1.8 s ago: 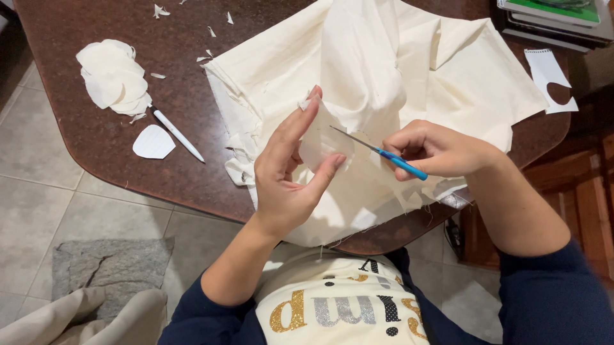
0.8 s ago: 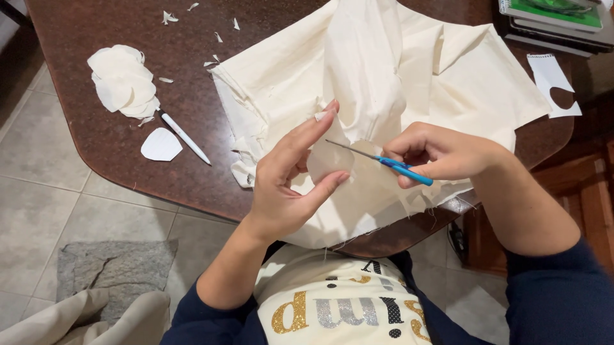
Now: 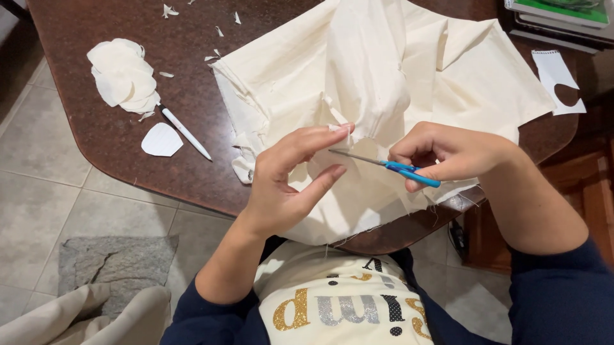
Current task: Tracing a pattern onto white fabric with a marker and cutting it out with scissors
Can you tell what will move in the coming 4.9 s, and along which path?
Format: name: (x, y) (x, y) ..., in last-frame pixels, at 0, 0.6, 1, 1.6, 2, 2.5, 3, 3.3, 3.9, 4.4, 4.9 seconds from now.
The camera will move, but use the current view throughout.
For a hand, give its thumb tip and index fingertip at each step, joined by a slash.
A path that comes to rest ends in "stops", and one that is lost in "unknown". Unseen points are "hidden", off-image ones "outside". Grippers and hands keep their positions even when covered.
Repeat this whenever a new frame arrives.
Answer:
blue-handled scissors: (390, 165) (384, 170) (383, 172) (375, 173) (372, 174) (370, 174) (366, 176) (412, 181) (460, 208) (463, 202) (510, 124)
small white fabric petal: (329, 161) (328, 172) (326, 174) (325, 170) (323, 171) (327, 171) (327, 172) (318, 167) (118, 72) hidden hidden
left hand: (342, 165)/(344, 133) (344, 176)/(350, 150) (343, 179)/(347, 153) (339, 173)/(342, 155) (341, 177)/(340, 154) (346, 182)/(344, 154) (346, 185)/(346, 155) (333, 192)/(333, 152) (142, 66)/(102, 39) (375, 162)/(389, 106) (364, 78)/(375, 60)
right hand: (403, 191)/(429, 173) (402, 196)/(425, 179) (400, 197)/(423, 181) (392, 197)/(416, 183) (389, 198)/(411, 184) (386, 199)/(407, 186) (382, 192)/(398, 193) (430, 208)/(437, 196) (466, 241)/(454, 242) (470, 231)/(434, 232) (536, 152)/(468, 162)

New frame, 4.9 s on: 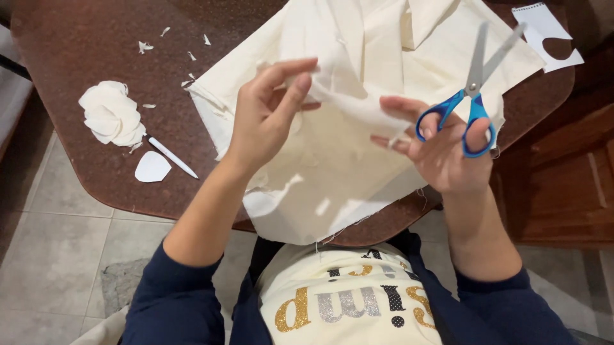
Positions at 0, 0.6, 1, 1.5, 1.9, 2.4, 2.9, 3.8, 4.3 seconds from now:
blue-handled scissors: (470, 96) (441, 171) (426, 141) (399, 179) (422, 164) (387, 121) (403, 99) stops
large white fabric sheet: (355, 105) (354, 116) (352, 119) (350, 112) (351, 113) (350, 115) (345, 116) stops
white and black pen: (173, 157) (173, 157) (173, 157) (173, 157) (173, 157) (173, 157) (173, 157) (292, 104) (378, 141)
petal-shaped paper template: (152, 168) (152, 168) (152, 168) (152, 168) (152, 168) (152, 168) (152, 164) (225, 210) (339, 157)
left hand: (304, 80)/(314, 60) (318, 110)/(316, 72) (299, 138)/(278, 88) (324, 154)/(344, 138) (333, 181)/(352, 153) (335, 254)/(362, 207) (150, 191)/(147, 175) (214, 226)/(226, 229) (301, 166)/(316, 153)
right hand: (490, 122)/(429, 143) (428, 195)/(414, 151) (418, 156)/(406, 118) (383, 198)/(385, 194) (420, 182)/(405, 194) (378, 143)/(388, 134) (413, 119)/(428, 108) (255, 130)/(256, 139) (343, 144)/(346, 132)

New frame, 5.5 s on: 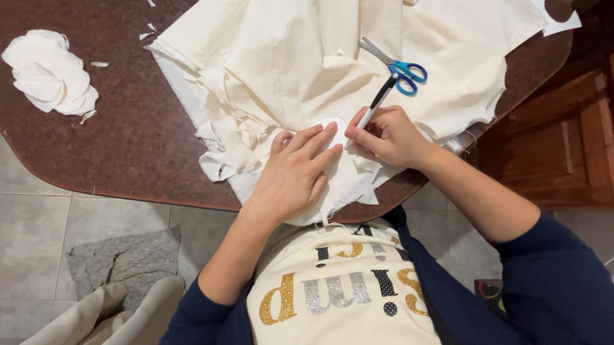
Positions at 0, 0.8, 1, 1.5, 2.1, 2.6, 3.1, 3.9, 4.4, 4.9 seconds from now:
white and black pen: (370, 111) (377, 99) (380, 95) (378, 79) (358, 86) (370, 86) (341, 87) (341, 93) (343, 100) (341, 106)
left hand: (317, 169)/(339, 150) (318, 169)/(340, 150) (325, 170)/(341, 149) (338, 173)/(341, 150) (341, 177)/(341, 147) (338, 174)/(344, 136) (342, 180)/(340, 144) (339, 190)/(338, 148) (296, 169)/(309, 151) (300, 161)/(316, 135)
right hand: (347, 130)/(349, 136) (354, 114)/(355, 124) (354, 111)/(355, 120) (348, 100)/(345, 90) (335, 105)/(330, 102) (345, 103)/(342, 101) (320, 115)/(316, 112) (321, 113)/(317, 112) (323, 127)/(323, 127) (322, 131)/(322, 132)

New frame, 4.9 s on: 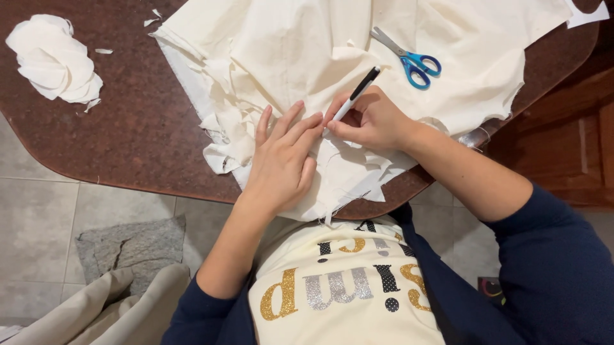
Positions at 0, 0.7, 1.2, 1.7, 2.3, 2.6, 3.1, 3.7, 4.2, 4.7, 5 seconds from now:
blue-handled scissors: (409, 58) (409, 58) (409, 58) (409, 58) (409, 58) (409, 58) (416, 60) (526, 145) (426, 195) (418, 175) (418, 175)
large white fabric sheet: (347, 79) (347, 79) (347, 79) (347, 79) (347, 79) (347, 79) (381, 67) (400, 60) (398, 66) (388, 69) (386, 71)
white and black pen: (351, 100) (364, 103) (390, 87) (395, 18) (147, 106) (166, 116) stops
petal-shaped paper template: (331, 129) (331, 129) (339, 127) (323, 127) (122, 125) (135, 125) stops
left hand: (306, 155)/(324, 129) (309, 158)/(328, 135) (336, 150)/(327, 138) (314, 139)/(317, 131) (131, 155)/(120, 133) (297, 188)/(309, 158) (356, 116)/(361, 94) (418, 126)/(416, 70) (420, 132)/(419, 72) (417, 135)/(409, 73) (419, 135)/(406, 71)
right hand: (330, 124)/(330, 126) (341, 130)/(341, 132) (360, 117)/(357, 116) (375, 41)/(366, 59) (155, 129)/(187, 115) (424, 61)/(427, 75) (423, 81)/(434, 71) (474, 155)/(466, 116) (417, 209)/(399, 230) (400, 187)/(392, 209) (400, 189)/(395, 212)

